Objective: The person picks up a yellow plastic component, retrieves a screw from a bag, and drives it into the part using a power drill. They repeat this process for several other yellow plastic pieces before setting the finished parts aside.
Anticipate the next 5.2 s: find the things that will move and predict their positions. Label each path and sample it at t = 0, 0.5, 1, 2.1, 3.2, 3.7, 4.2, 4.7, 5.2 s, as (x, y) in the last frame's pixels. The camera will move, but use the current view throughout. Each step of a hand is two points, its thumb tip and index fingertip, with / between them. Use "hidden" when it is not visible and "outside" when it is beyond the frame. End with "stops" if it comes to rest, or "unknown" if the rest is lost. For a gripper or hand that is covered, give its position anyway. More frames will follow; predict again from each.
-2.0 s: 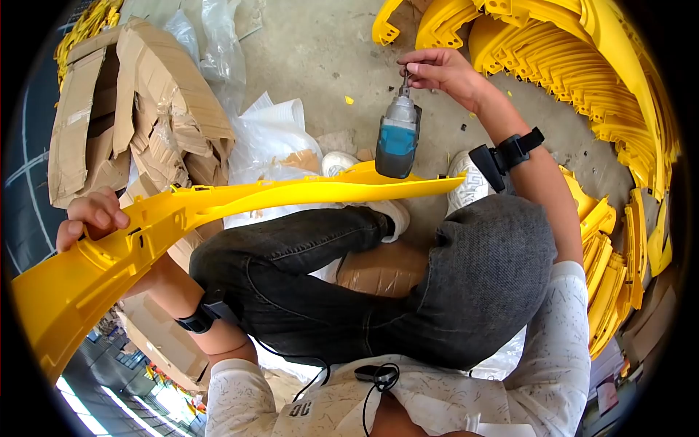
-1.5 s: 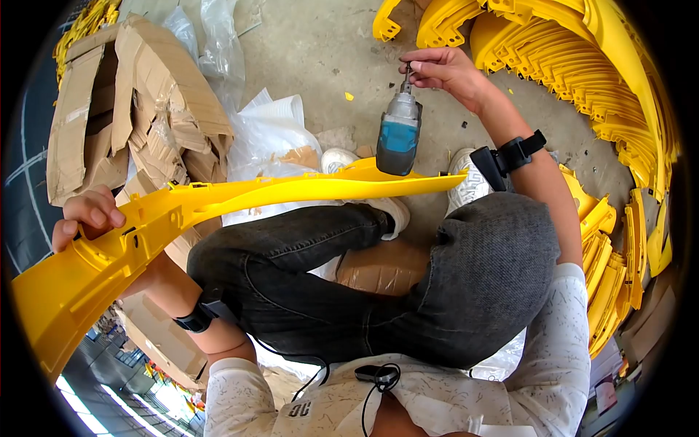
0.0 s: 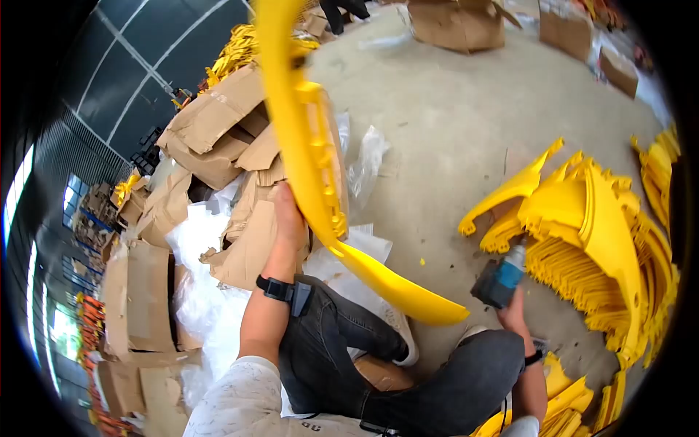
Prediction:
long curved yellow plastic panel assembly: (311, 180) (339, 192) (330, 207) (305, 250) (315, 244) (334, 239) (338, 241) (335, 223) (325, 236)
blue cordless power drill: (502, 276) (602, 312) (473, 362) (458, 354) (462, 365) (459, 366) (439, 338) (389, 285) (427, 272)
small black screw: hidden hidden (443, 249) (363, 276) (377, 275) (379, 268) hidden hidden hidden
left hand: (280, 183)/(306, 177) (318, 176)/(325, 169) (316, 190)/(322, 159) (227, 263)/(277, 222) (239, 259)/(279, 211) (257, 249)/(293, 207) (316, 221)/(330, 186) (328, 195)/(336, 178) (316, 173)/(320, 169)
right hand: (490, 291)/(501, 271) (620, 309)/(638, 243) (474, 342)/(462, 331) (438, 371)/(418, 356) (432, 376)/(417, 351) (426, 371)/(417, 345) (420, 328)/(416, 321) (405, 279)/(412, 261) (439, 260)/(445, 239)

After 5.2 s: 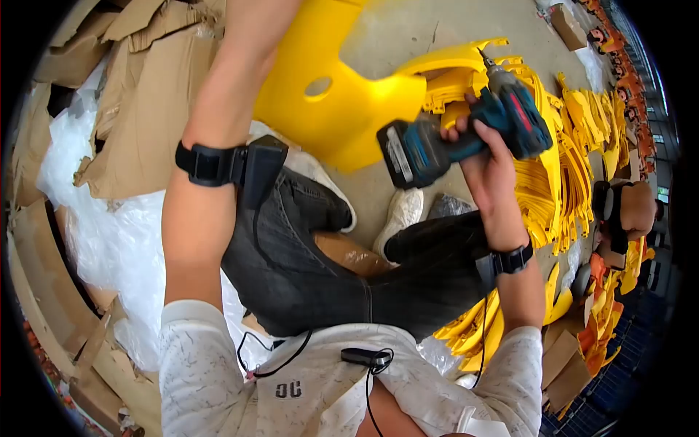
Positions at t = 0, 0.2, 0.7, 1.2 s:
long curved yellow plastic panel assembly: (317, 66) (323, 77) (340, 62) (375, 59)
blue cordless power drill: (481, 131) (443, 126) (397, 136) (398, 160)
right hand: (479, 118)/(469, 94) (431, 123)/(439, 104) (385, 134)/(393, 126) (454, 154)/(456, 153)

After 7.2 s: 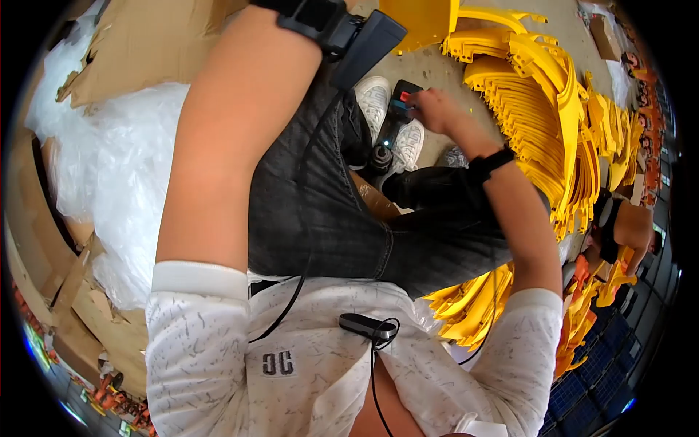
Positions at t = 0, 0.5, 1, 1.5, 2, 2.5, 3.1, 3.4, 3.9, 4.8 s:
blue cordless power drill: hidden (394, 124) (465, 135) (612, 128) (632, 135) (618, 102) (607, 94) (604, 88) (586, 62) (561, 47)

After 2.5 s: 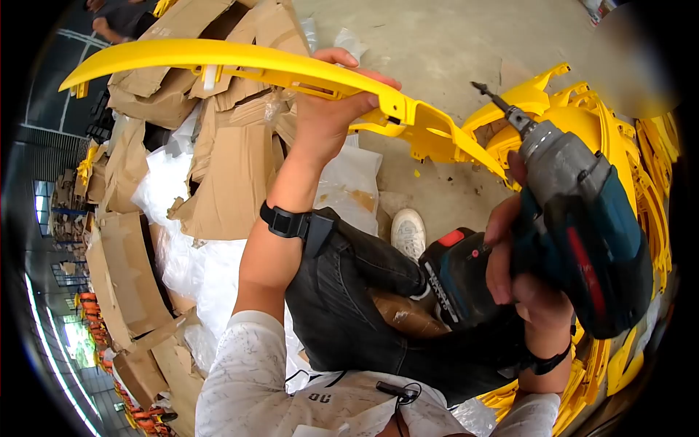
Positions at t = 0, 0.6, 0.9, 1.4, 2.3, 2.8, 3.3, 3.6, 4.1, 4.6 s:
long curved yellow plastic panel assembly: (349, 85) (389, 64) (393, 71) (371, 59) (357, 53) (381, 65) (352, 78) (352, 96) (375, 115) (375, 113)
blue cordless power drill: (552, 235) (555, 217) (563, 200) (533, 180) (500, 181) (504, 190) (514, 226) (536, 285) (532, 288) (525, 291)
small black screw: (478, 86) (551, 70) (558, 62) (535, 56) (512, 58) (498, 61) (467, 83) (435, 151) (414, 189) (406, 195)
left hand: (381, 90)/(354, 61) (419, 89)/(416, 65) (427, 97)/(406, 56) (449, 105)/(373, 21) (440, 100)/(367, 24) (447, 107)/(393, 33) (404, 106)/(361, 29) (391, 124)/(363, 34) (403, 151)/(406, 120) (404, 144)/(380, 35)
right hand: (512, 282)/(505, 212) (547, 199)/(565, 127) (530, 185)/(553, 119) (498, 177)/(511, 116) (458, 180)/(459, 160) (450, 193)/(435, 187) (448, 244)/(460, 171) (509, 343)/(485, 224) (491, 367)/(474, 236) (495, 347)/(481, 240)

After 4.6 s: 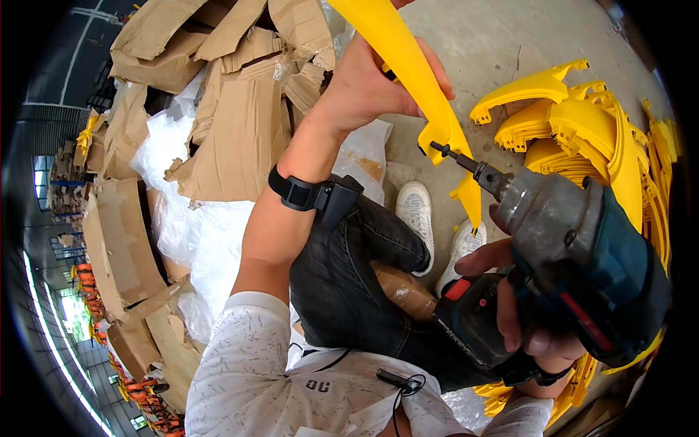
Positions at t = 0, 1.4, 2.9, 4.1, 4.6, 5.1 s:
long curved yellow plastic panel assembly: (404, 60) (495, 83) (491, 90) (364, 40) (373, 14) hidden
blue cordless power drill: (562, 268) (399, 338) (401, 312) (534, 214) (531, 219) (551, 222)
left hand: (437, 93)/outside (452, 122)/outside (437, 127)/(435, 1) (345, 14)/(358, 3) outside unknown
right hand: (533, 328)/(513, 209) (483, 378)/(531, 237) (453, 346)/(514, 207) (525, 212)/(536, 204) (535, 232)/(544, 227) unknown

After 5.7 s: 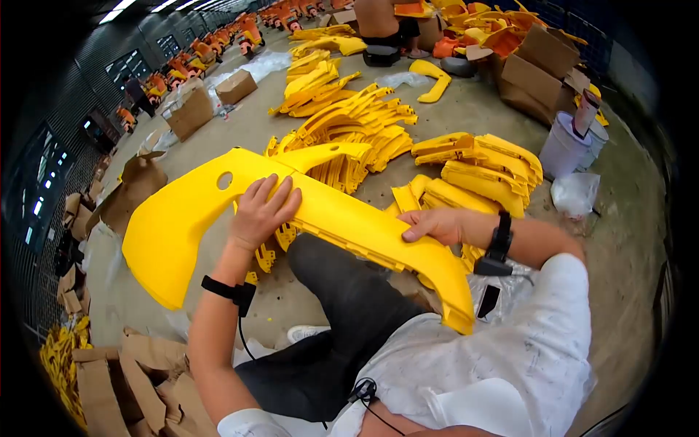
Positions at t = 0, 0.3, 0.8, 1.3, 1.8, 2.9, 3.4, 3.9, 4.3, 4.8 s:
long curved yellow plastic panel assembly: (306, 202) (317, 150) (419, 111) (459, 127) (488, 107) (411, 152) (411, 152) (411, 152) hidden hidden
yellow plastic side panel: hidden hidden (414, 215) (414, 215) (414, 215) (414, 215) (412, 213) (403, 181) (319, 192) (252, 235)
left hand: (283, 198)/(296, 187) (283, 147)/(311, 127) (304, 210)/(307, 192) (271, 251)/(270, 240) (218, 298)/(213, 291) (350, 227)/(353, 222) (266, 275)/(263, 261) (273, 250)/(272, 234) (227, 225)/(219, 210) (239, 284)/(240, 275)
right hand: (403, 233)/(379, 232) (417, 224)/(385, 211) (465, 186)/(447, 172) (479, 178)/(467, 169) (503, 135)/(495, 131) (398, 244)/(396, 242) (414, 248)/(422, 233) (432, 192)/(428, 186) (363, 162)/(355, 159) (258, 197)/(247, 201)

